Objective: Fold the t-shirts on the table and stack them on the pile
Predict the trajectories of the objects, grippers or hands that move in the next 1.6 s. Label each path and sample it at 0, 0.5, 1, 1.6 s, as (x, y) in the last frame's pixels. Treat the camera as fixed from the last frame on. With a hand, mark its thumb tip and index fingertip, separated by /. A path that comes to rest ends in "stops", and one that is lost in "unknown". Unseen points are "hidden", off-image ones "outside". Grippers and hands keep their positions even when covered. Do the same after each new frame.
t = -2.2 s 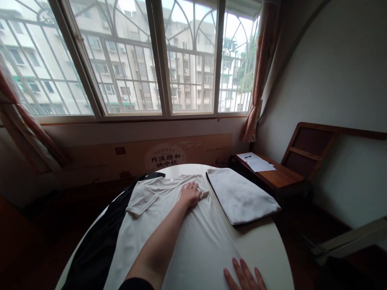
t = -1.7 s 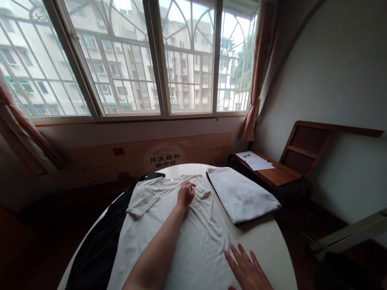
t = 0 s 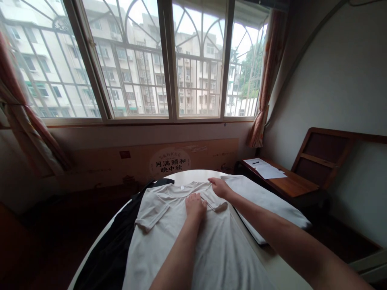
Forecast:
left hand: (205, 201)/(201, 195) (200, 199)/(198, 193) (195, 193)/(195, 188) (192, 193)/(195, 193)
right hand: (211, 186)/(206, 181) (200, 189)/(198, 185) (193, 190)/(192, 183) (221, 197)/(218, 185)

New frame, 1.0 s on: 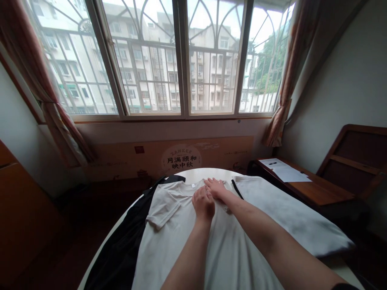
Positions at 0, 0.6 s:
white t-shirt: (203, 242) (207, 249)
right hand: (205, 188)/(204, 181) (238, 201)/(234, 186)

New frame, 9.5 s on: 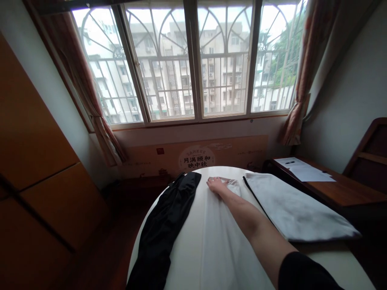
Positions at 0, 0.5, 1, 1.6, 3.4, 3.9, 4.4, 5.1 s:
white t-shirt: (225, 238) (234, 253) (240, 282) outside hidden outside (241, 262) (241, 263)
right hand: (207, 181)/(208, 179) outside/(277, 261) outside outside unknown

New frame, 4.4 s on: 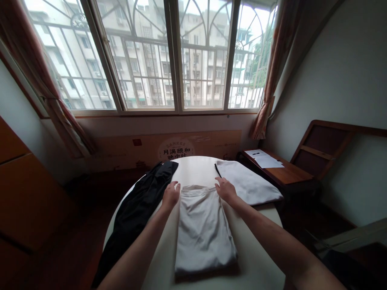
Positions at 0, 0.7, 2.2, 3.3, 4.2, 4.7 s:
white t-shirt: (204, 228) (205, 229) (204, 220) stops
left hand: (180, 185)/(182, 185) (182, 191)/(184, 192) (205, 236)/(208, 219) (195, 197)/(193, 187) (173, 258)/(183, 257) (180, 257)/(182, 245)
right hand: (216, 185)/(214, 181) (214, 187)/(214, 187) (202, 209)/(197, 199) (207, 198)/(206, 188) (236, 252)/(229, 251) (236, 259)/(230, 240)

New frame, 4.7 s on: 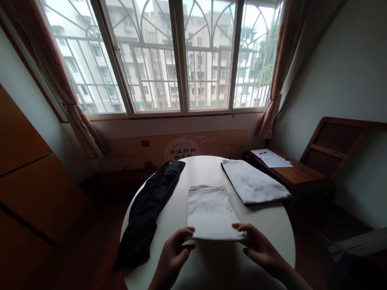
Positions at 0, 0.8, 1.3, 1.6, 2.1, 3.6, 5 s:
white t-shirt: (212, 213) (256, 235) (271, 158) (261, 139) (256, 173) (248, 185) (248, 185)
left hand: (190, 246)/(192, 236) (221, 215)/(221, 213) (246, 131)/(241, 134) (245, 136)/(244, 135) (251, 192)/(255, 193) (193, 196)/(197, 195) (177, 197)/(178, 189)
right hand: (243, 250)/(237, 233) (292, 215)/(279, 206) (284, 132)/(282, 131) (276, 137)/(275, 137) (282, 188)/(275, 187) (202, 208)/(200, 196) (208, 199)/(202, 195)

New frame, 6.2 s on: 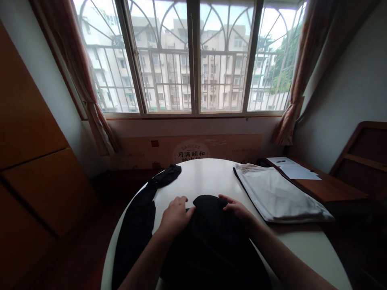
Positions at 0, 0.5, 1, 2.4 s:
black t-shirt: (209, 242) (216, 226) (203, 231) (198, 255)
left hand: (195, 210)/(191, 205) (166, 187)/(164, 188) unknown
right hand: (224, 209)/(218, 195) (261, 188)/(264, 192) (278, 181)/(267, 176) (218, 223)/(217, 227)

